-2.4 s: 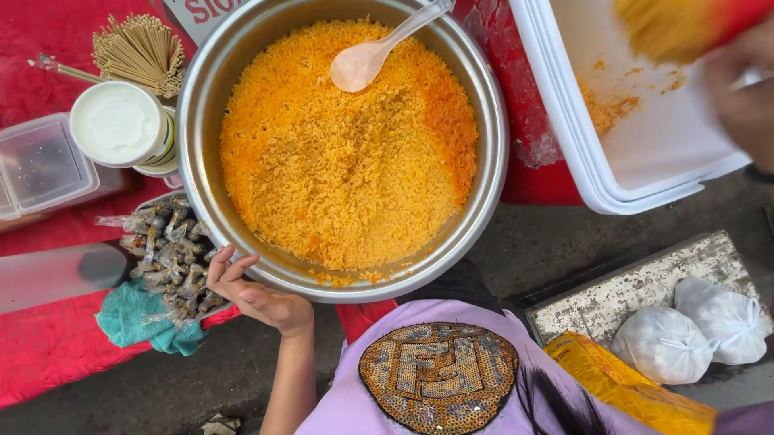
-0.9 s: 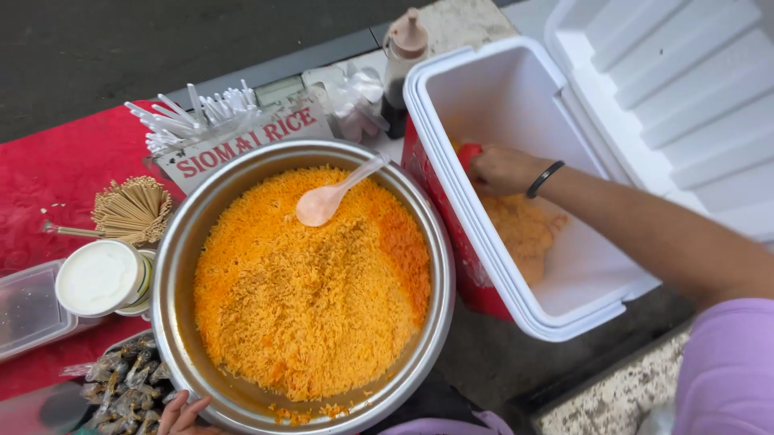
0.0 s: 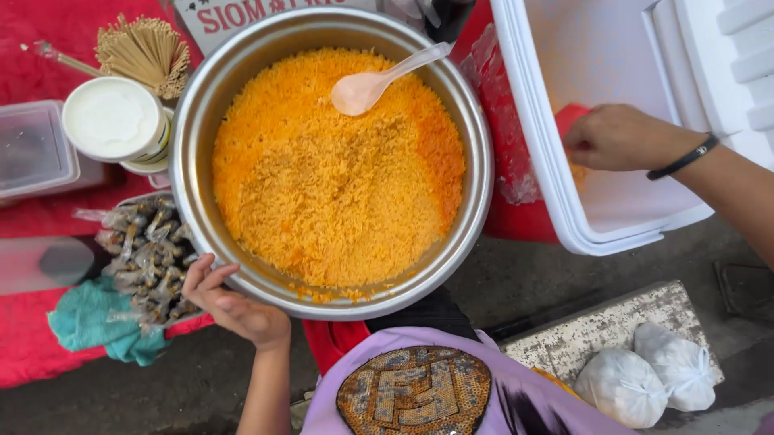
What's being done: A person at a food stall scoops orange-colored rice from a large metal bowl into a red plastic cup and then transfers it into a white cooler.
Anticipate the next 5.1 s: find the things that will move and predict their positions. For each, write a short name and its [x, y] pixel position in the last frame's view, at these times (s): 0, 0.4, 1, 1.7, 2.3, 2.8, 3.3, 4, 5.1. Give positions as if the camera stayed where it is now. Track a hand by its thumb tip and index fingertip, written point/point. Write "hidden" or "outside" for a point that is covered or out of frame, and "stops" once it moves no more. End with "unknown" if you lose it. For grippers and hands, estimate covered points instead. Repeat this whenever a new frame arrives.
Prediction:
red plastic cup: [571, 123] [561, 62] [354, 151] [316, 249] [436, 149] [661, 104] [630, 102] [590, 120] [468, 119]
left hand: [217, 300]/[237, 270] [206, 312]/[231, 273] [201, 311]/[226, 271] [221, 305]/[242, 276] [212, 304]/[236, 271] [223, 297]/[243, 272] [225, 295]/[245, 270] [218, 294]/[238, 272] [204, 307]/[231, 276]
right hand: [572, 153]/[594, 163] [569, 127]/[588, 130] [373, 183]/[393, 184] [338, 256]/[352, 255] [482, 152]/[485, 157] [650, 143]/[670, 166] [617, 148]/[634, 164] [590, 154]/[616, 165] [480, 186]/[489, 174]

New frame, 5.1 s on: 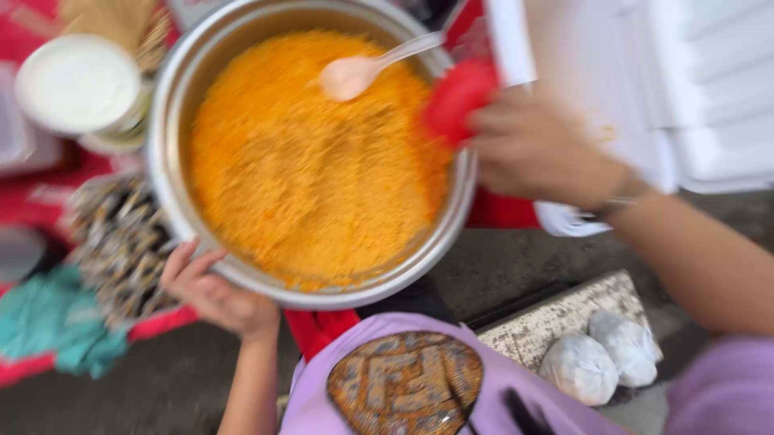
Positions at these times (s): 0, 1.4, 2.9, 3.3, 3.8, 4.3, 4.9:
red plastic cup: [460, 103] [387, 216] [632, 86] [573, 113] [577, 84] [582, 52] [292, 191]
left hand: [197, 287]/[220, 258] [188, 288]/[219, 270] [216, 262]/[232, 252] [212, 262]/[230, 251] [206, 267]/[223, 254] [197, 277]/[224, 255] [199, 287]/[227, 264]
right hand: [470, 168]/[478, 156] [398, 220]/[414, 218] [602, 132]/[622, 150] [570, 151]/[583, 164] [515, 130]/[522, 134] [587, 94]/[584, 95] [305, 212]/[324, 212]

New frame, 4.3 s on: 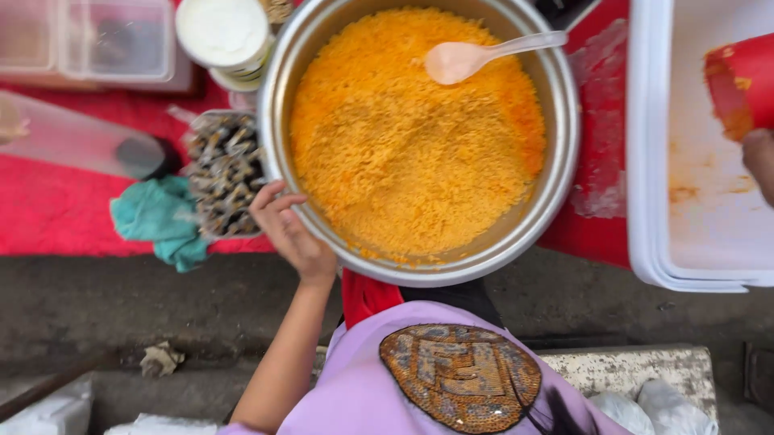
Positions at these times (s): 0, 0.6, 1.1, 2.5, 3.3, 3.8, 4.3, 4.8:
red plastic cup: [744, 82] [375, 161] [380, 198] [727, 108] [686, 120] [663, 127] [672, 95] [396, 89]
left hand: [280, 214]/[305, 203] [279, 224]/[305, 211] [283, 221]/[308, 209] [284, 225]/[307, 213] [272, 217]/[301, 207] [290, 215]/[308, 204] [279, 210]/[305, 204] [283, 228]/[310, 219]
right hand: [733, 133]/[728, 133] [381, 184]/[398, 189] [397, 194]/[421, 197] [703, 155]/[721, 173] [640, 190]/[653, 192] [656, 159]/[675, 173] [658, 168]/[683, 193] [394, 129]/[411, 136]

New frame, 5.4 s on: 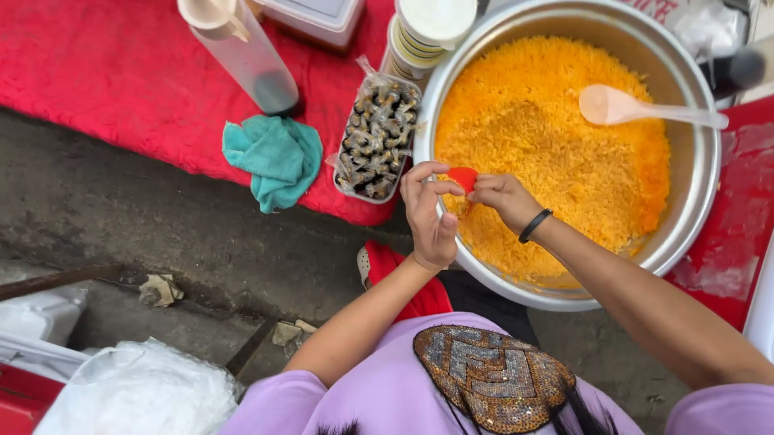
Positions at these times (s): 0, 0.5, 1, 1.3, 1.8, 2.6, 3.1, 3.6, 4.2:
red plastic cup: [461, 180] [555, 198] outside outside outside [758, 269] [733, 237] [700, 197] [529, 205]
left hand: [449, 221]/[460, 199] [450, 210]/[454, 185] [464, 207]/[462, 188] [459, 209]/[460, 190] [466, 204]/[460, 186] [449, 197]/[444, 184] [459, 196]/[457, 179] [441, 191]/[451, 177] [427, 180]/[440, 182]
right hand: [467, 196]/[476, 210] [585, 210]/[599, 238] outside outside outside [762, 274]/outside [723, 227]/[722, 222] [682, 252]/[698, 267] [533, 229]/[553, 237]

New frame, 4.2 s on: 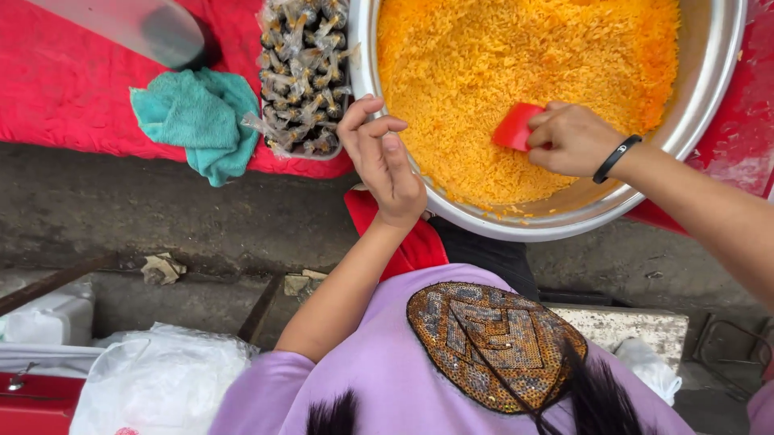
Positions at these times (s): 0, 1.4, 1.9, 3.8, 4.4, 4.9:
red plastic cup: [519, 127] outside outside outside [409, 76] [469, 136]
left hand: [387, 139]/[406, 133] [422, 137]/[422, 128] [425, 127]/[423, 123] [391, 143]/[391, 124] [388, 140]/[399, 122] [392, 137]/[406, 122]
right hand: [526, 154]/[549, 160] outside outside [623, 60]/[657, 73] [419, 109]/[434, 112] [482, 128]/[500, 145]

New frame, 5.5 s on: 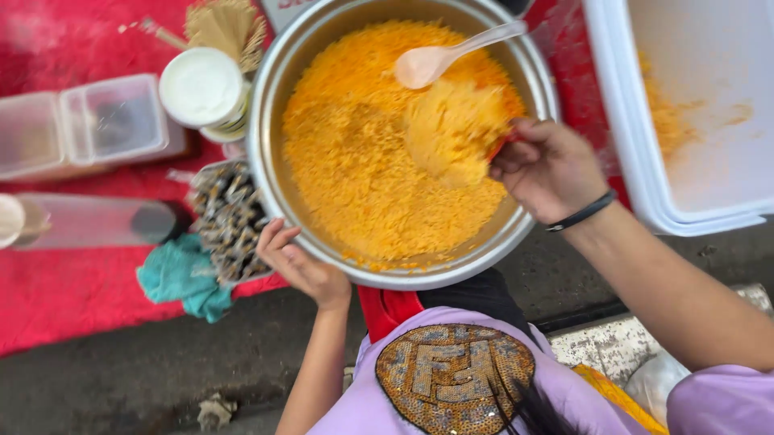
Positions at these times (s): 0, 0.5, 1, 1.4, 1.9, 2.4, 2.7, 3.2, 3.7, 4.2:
red plastic cup: [484, 138] [773, 58] [720, 84] [624, 120] [624, 77] [588, 25] [323, 68] [316, 188] [390, 222] [592, 100]
right hand: [526, 127]/[537, 148] [736, 108]/[756, 133] [705, 130]/[729, 146] [610, 165]/[609, 161] [620, 98]/[633, 100] [541, 104]/[577, 121] [334, 105]/[354, 104] [333, 211]/[349, 205] [396, 214]/[407, 226] [655, 107]/[644, 113]

